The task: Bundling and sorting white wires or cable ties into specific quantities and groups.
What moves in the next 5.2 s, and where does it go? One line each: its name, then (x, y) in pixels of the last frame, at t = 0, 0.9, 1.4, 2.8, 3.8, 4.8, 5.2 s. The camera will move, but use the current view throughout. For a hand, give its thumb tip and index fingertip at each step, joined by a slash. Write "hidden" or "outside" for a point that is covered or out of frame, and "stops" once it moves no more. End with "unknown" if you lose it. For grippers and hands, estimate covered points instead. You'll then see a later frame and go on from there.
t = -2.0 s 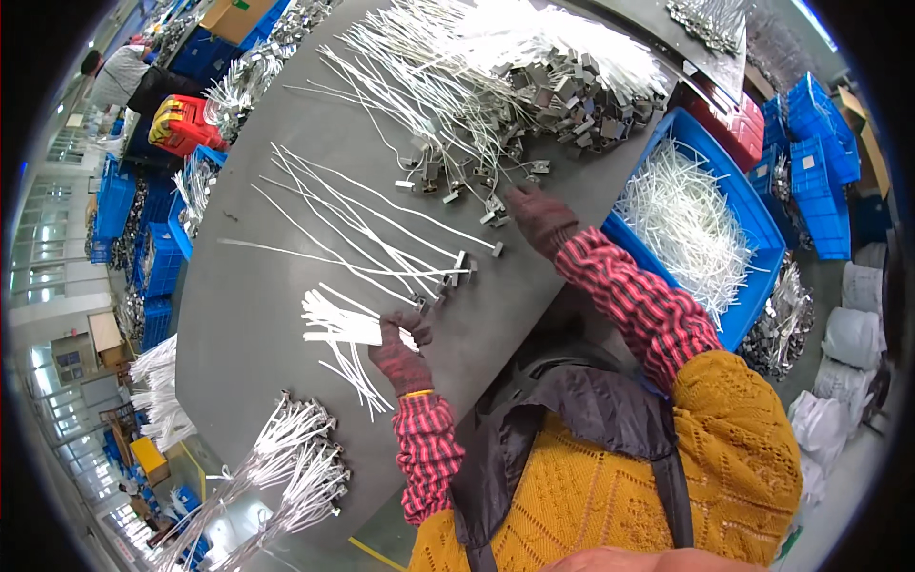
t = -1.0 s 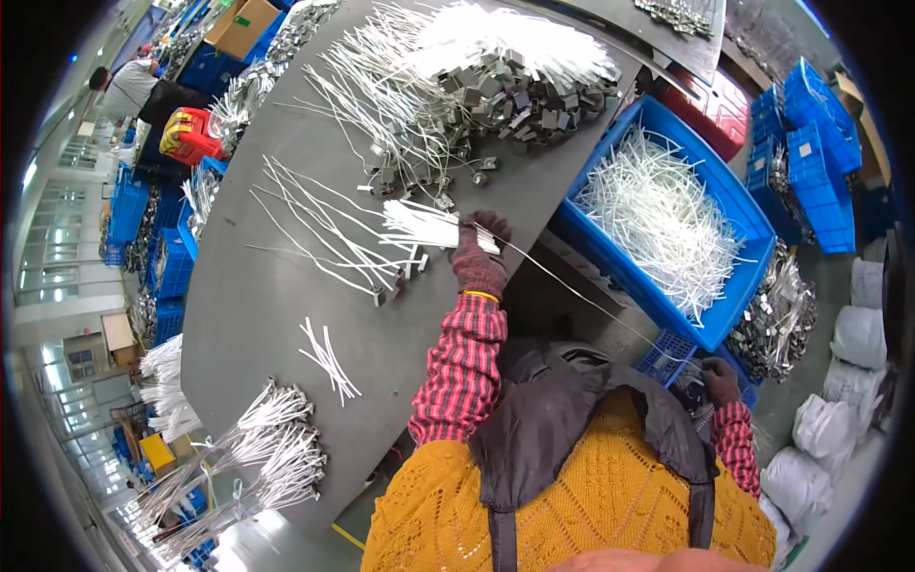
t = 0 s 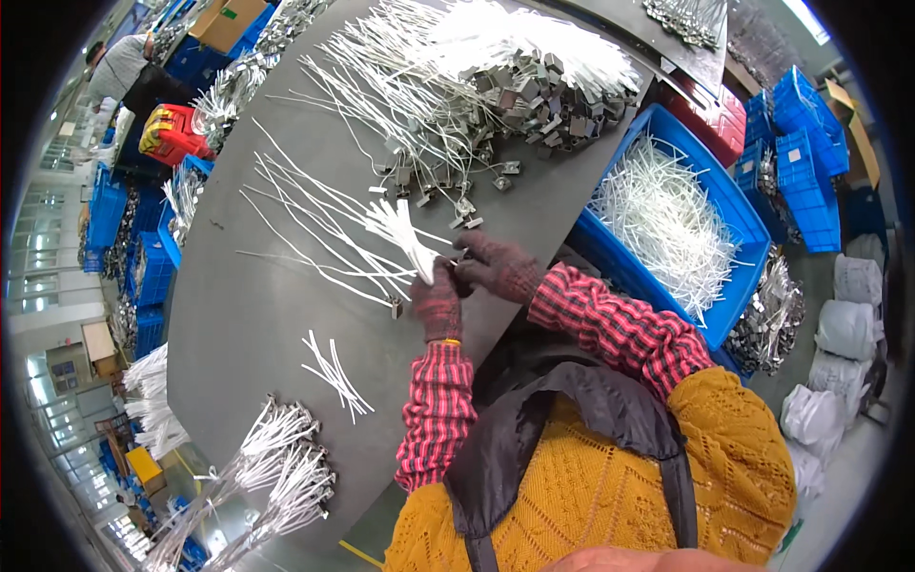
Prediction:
bundle of short white sleeves: (406, 240) (403, 257) (461, 231) (422, 242) (391, 261) (406, 265) (391, 279)
thin wire with metal tab: hidden (452, 160) (489, 215) (553, 275) (396, 249) (422, 242) (366, 253)
left hand: (438, 263)/(443, 261) (438, 251)/(450, 247) (505, 236)/(514, 233) (457, 233)/(470, 231) (454, 258)/(450, 242) (460, 269)/(470, 257) (447, 264)/(453, 264)
right hand: (474, 259)/(470, 232) (504, 232)/(487, 221) (568, 324)/(561, 305) (671, 328)/(665, 321) (562, 298)/(561, 276) (575, 296)/(559, 298) (540, 304)/(536, 259)

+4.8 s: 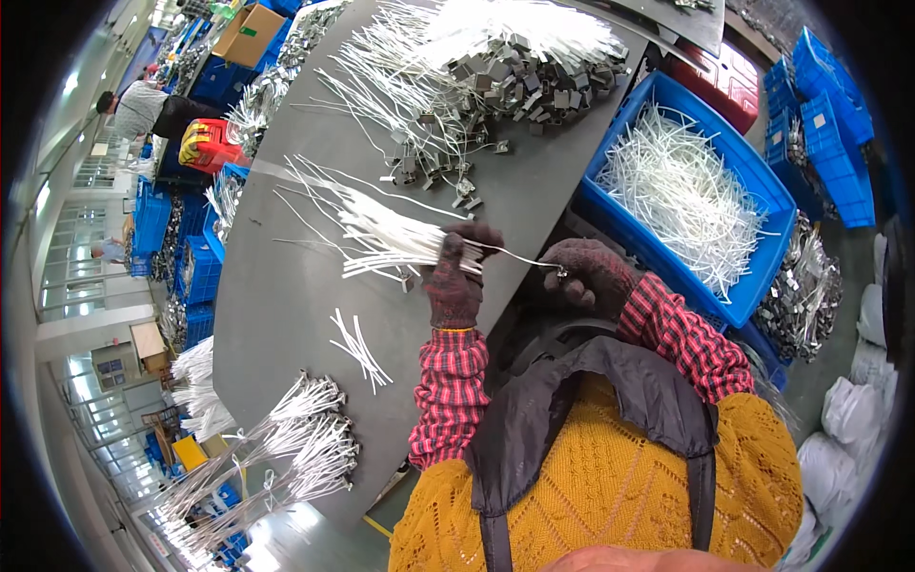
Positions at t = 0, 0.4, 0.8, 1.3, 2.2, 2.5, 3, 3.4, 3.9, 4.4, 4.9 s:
bundle of short white sleeves: (397, 237) (386, 250) (412, 256) (427, 343) (470, 192) (455, 195) (434, 198) (435, 205) (401, 236) (409, 249) (442, 213)
thin wire with metal tab: (415, 217) (368, 231) (337, 238) (362, 203) hidden hidden hidden hidden hidden hidden hidden
thin wire with metal tab: hidden hidden hidden hidden (486, 180) (542, 243) (604, 262) (536, 245) (367, 215) (368, 195) hidden
thin wire with metal tab: hidden hidden hidden hidden hidden hidden hidden hidden (426, 167) (455, 192) (547, 249)
left hand: (445, 238)/(458, 228) (435, 235)/(442, 235) (462, 255)/(470, 254) (456, 351)/(463, 350) (513, 209)/(521, 211) (495, 196)/(504, 193) (471, 188)/(482, 186) (476, 206)/(486, 209) (442, 246)/(450, 249) (443, 257)/(455, 256) (478, 208)/(491, 205)
right hand: (562, 260)/(547, 263) (531, 271)/(525, 228) (484, 278)/(475, 241) (450, 261)/(442, 244) (528, 268)/(521, 254) (653, 323)/(657, 314) (744, 365)/(745, 359) (666, 306)/(662, 289) (459, 259)/(443, 223) (519, 288)/(507, 279) (673, 312)/(669, 302)

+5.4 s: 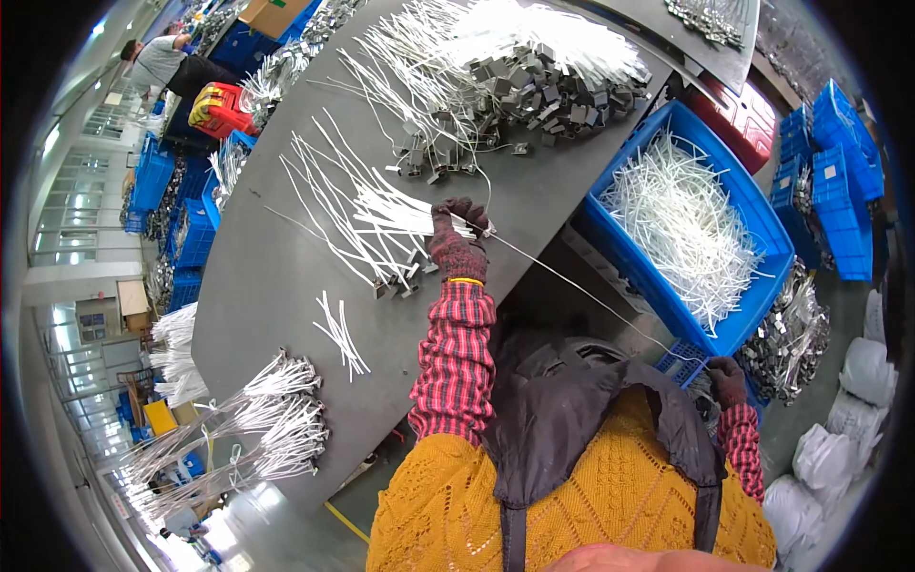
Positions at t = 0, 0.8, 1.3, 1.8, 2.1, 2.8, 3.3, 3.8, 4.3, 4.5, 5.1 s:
bundle of short white sleeves: (400, 212) (384, 240) (365, 240) (383, 246) (363, 248) (334, 276) (422, 198) (446, 206) (410, 207) (437, 214) (401, 233)
thin wire with metal tab: (579, 289) (378, 220) (377, 222) (351, 208) (341, 196) (370, 185) hidden hidden hidden hidden hidden
thin wire with metal tab: (478, 169) (478, 169) (478, 169) (478, 169) (478, 169) (478, 169) (468, 176) (561, 270) (576, 286) (521, 256) (346, 217)
left hand: (438, 204)/(452, 201) (419, 238)/(436, 234) (405, 236)/(414, 226) (428, 250)/(439, 242) (409, 243)/(420, 235) (366, 274)/(375, 273) (457, 214)/(467, 216) (479, 203)/(493, 202) (446, 203)/(460, 200) (473, 220)/(487, 218) (435, 238)/(445, 243)
right hand: (711, 372)/(711, 364) (471, 273)/(471, 240) (468, 268)/(465, 248) (463, 269)/(450, 233) (439, 263)/(427, 239) (492, 255)/(483, 220) (493, 278)/(481, 262) (685, 369)/(684, 354) (706, 376)/(707, 360) (646, 325)/(647, 299) (450, 255)/(442, 216)

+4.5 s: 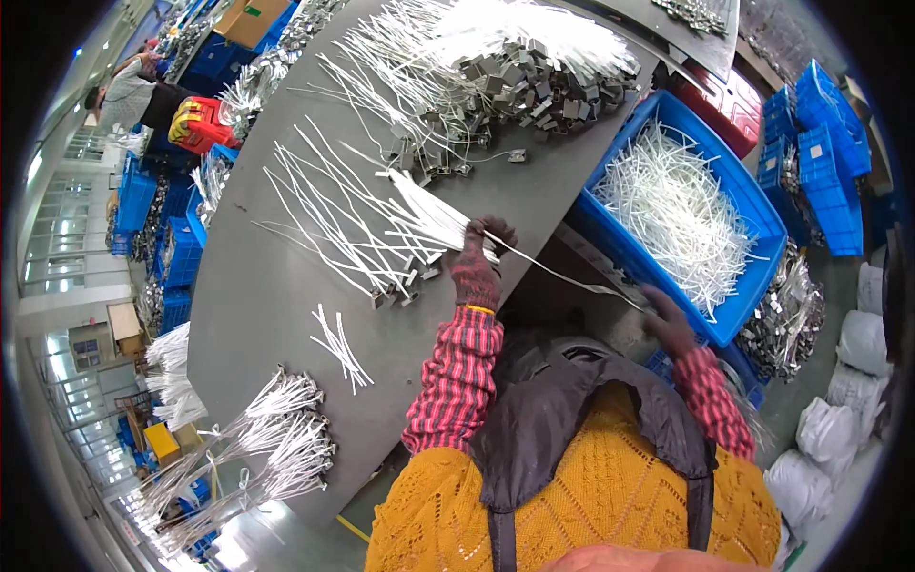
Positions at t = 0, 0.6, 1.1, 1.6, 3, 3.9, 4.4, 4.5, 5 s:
bundle of short white sleeves: (433, 219) (397, 240) (339, 284) (334, 293) (361, 252) (312, 242) (375, 210) (384, 199) (421, 152)
thin wire with metal tab: (522, 256) (338, 227) (355, 247) (348, 246) (347, 264) (345, 215) (387, 207) (426, 202) (501, 190)
left hand: (471, 222)/(485, 219) (433, 243)/(442, 247) (372, 275)/(383, 273) (365, 281)/(374, 277) (393, 240)/(408, 235) (367, 230)/(381, 223) (418, 198)/(424, 213) (421, 185)/(430, 198) (472, 138)/(474, 149)
right hand: (647, 316)/(647, 290) (448, 260)/(438, 220) (488, 199)/(494, 181) (446, 235)/(458, 223) (469, 235)/(477, 226) (460, 231)/(452, 216) (504, 269)/(497, 246) (536, 266)/(527, 243) (591, 279)/(591, 275)

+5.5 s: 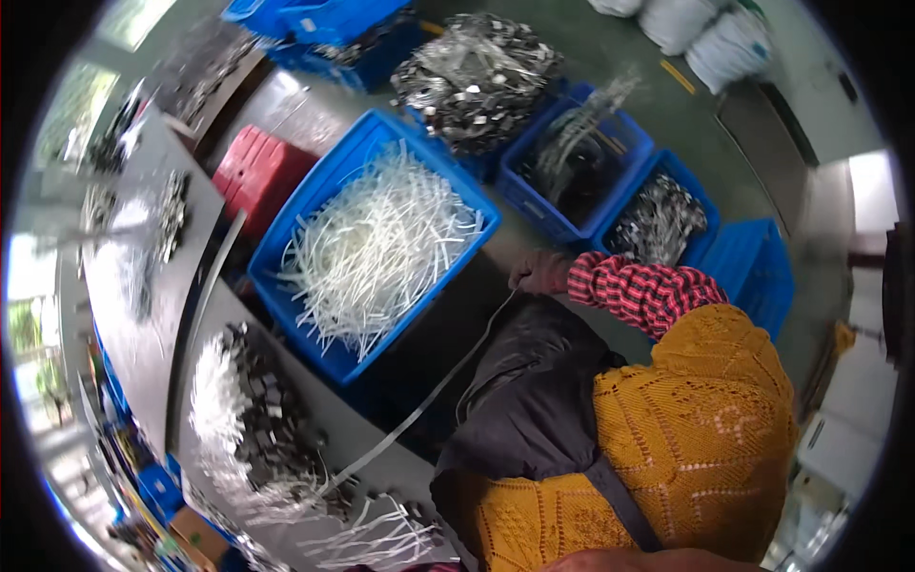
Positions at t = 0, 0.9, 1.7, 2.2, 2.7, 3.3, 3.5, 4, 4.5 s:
bundle of short white sleeves: (355, 481) (430, 321) (448, 326) (479, 280) (514, 248) (635, 177) (639, 183) (551, 240) (537, 332)
thin wire with metal tab: (422, 410) (682, 211) (695, 212) (701, 213) (635, 209) (648, 169) (685, 174) (617, 209) (576, 231)
left hand: (310, 486)/(304, 490) (437, 292)/(442, 285) (474, 313)/(478, 296) (496, 284)/(501, 278) (528, 258)/(532, 261) (654, 201)/(655, 208) (653, 211)/(653, 220) (584, 270)/(580, 267) (527, 312)/(526, 312)
right hand: (519, 286)/(510, 285) (660, 292)/(652, 297) (725, 239)/(730, 240) (707, 267)/(708, 259) (698, 268)/(703, 274) (663, 250)/(662, 234) (663, 245)/(654, 232) (621, 266)/(617, 269) (599, 251)/(602, 249)

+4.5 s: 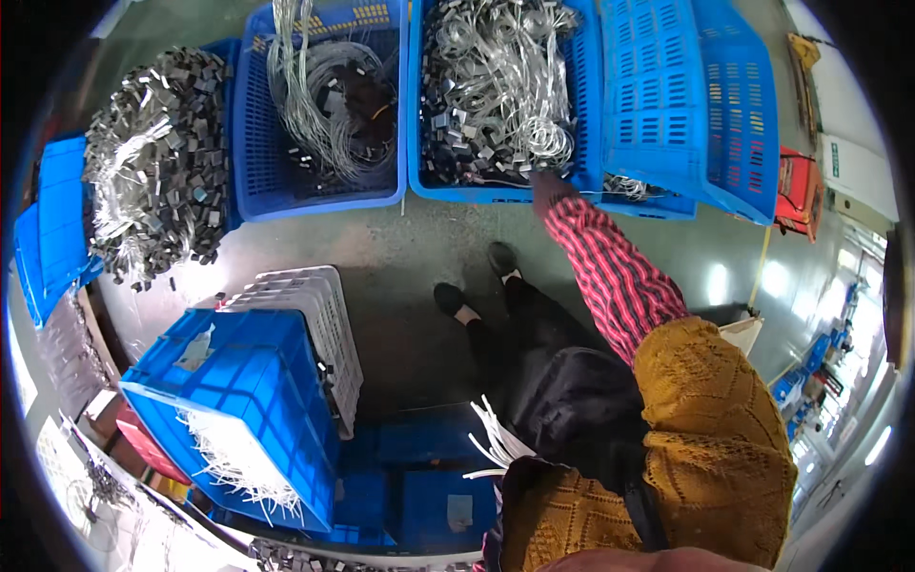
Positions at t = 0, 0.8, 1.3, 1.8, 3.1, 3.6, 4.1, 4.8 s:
bundle of short white sleeves: (497, 440) (435, 423) (402, 541) outside outside outside (412, 568) outside
thin wire with metal tab: (479, 182) (747, 137) hidden hidden hidden hidden hidden hidden
thin wire with metal tab: hidden hidden hidden outside outside outside (360, 534) (387, 556)
left hand: (471, 422)/(470, 411) (490, 432)/(489, 414) (457, 542)/(459, 529) (505, 570)/(502, 564) outside/(426, 571) outside (391, 562)/(384, 557) outside
right hand: (529, 190)/(532, 183) (772, 178)/(770, 174) (445, 245)/(413, 224) (420, 546)/(413, 552) (382, 556)/(376, 557) outside (259, 425)/(263, 413) (305, 487)/(304, 476)

